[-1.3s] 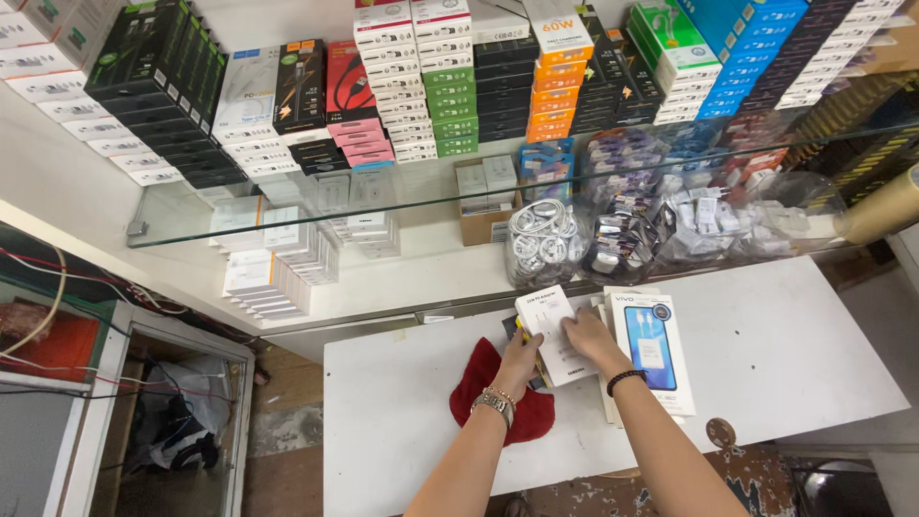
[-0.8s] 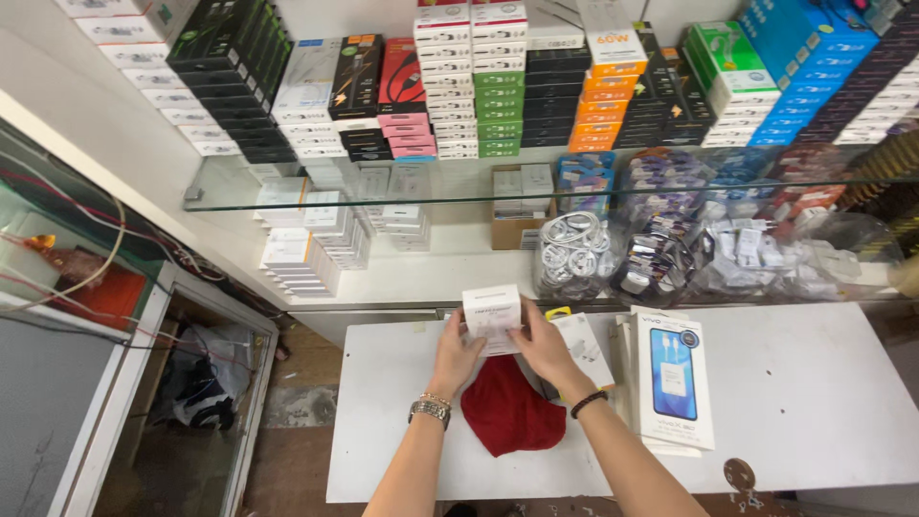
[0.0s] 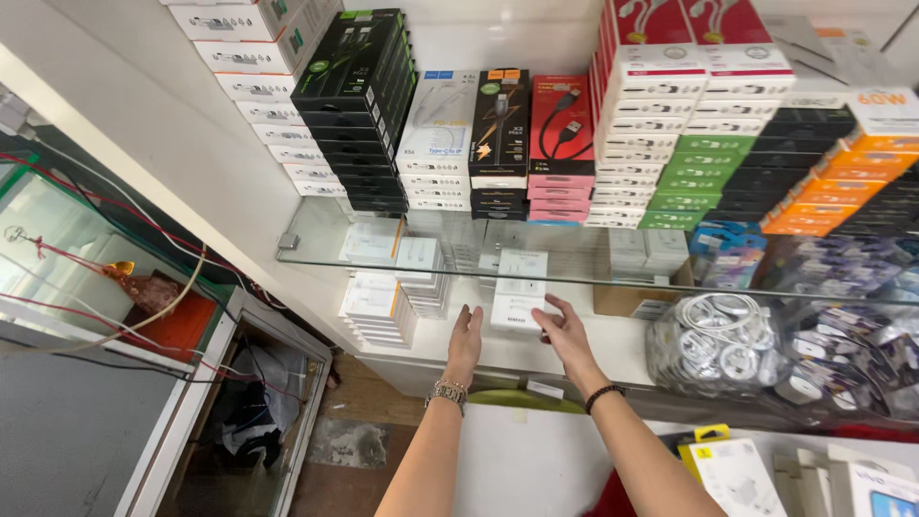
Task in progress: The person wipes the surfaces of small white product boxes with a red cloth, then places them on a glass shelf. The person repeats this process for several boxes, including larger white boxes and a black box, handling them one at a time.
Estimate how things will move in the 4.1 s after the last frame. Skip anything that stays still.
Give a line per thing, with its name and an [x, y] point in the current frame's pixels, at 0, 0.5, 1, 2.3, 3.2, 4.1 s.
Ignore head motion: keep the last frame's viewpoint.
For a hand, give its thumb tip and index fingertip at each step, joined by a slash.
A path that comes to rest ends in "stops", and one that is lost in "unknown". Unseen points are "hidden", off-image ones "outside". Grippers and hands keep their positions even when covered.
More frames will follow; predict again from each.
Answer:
small white adapter box: [518, 306] [504, 259] [504, 257] [499, 257] [499, 257] hidden
yellow-white box and black box bunch: [734, 475] [734, 475] [734, 475] [685, 461] [547, 417] [514, 304]
left hand: [481, 306]/[467, 303] [489, 261]/[476, 259] [488, 257]/[484, 255] [666, 448]/[631, 404] [512, 401]/[509, 380] [481, 294]/[482, 295]
right hand: [532, 312]/[543, 297] [511, 260]/[535, 245] [508, 252]/[532, 236] [693, 449]/[715, 411] [585, 412]/[579, 385] [524, 312]/[529, 302]

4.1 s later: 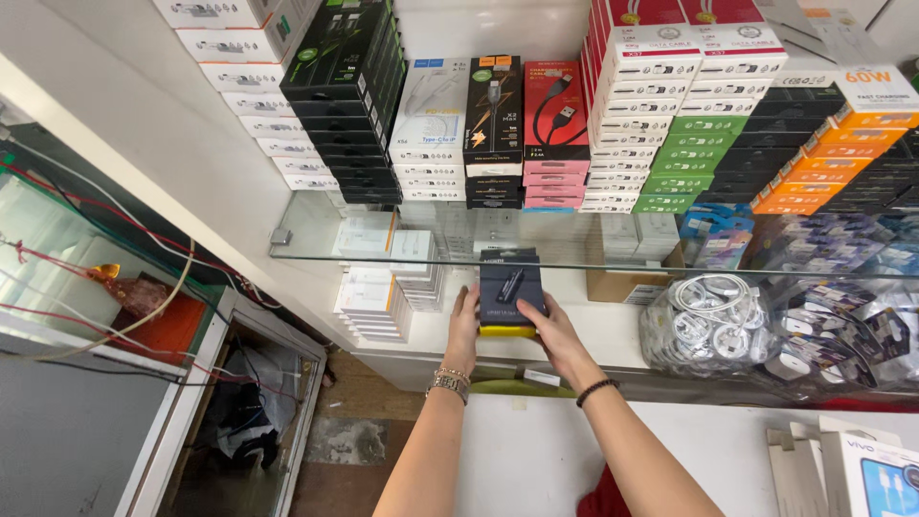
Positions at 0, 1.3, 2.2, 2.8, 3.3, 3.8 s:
yellow-white box and black box bunch: [510, 292] [501, 229] stops
white and blue Vivo charger boxes: [876, 477] [876, 477] [865, 513] [637, 482] [609, 504] outside
red cloth: [603, 498] [603, 498] [603, 498] outside [607, 454] [693, 398]
left hand: [476, 284]/[476, 285] [579, 334]/[575, 318] [817, 481]/[741, 439] [570, 445]/[573, 415] [523, 441]/[565, 410] [636, 455]/[625, 433]
right hand: [519, 300]/[524, 290] [599, 320]/[595, 310] [843, 494]/[820, 455] outside/[608, 442] outside/[627, 469] [705, 412]/[712, 373]

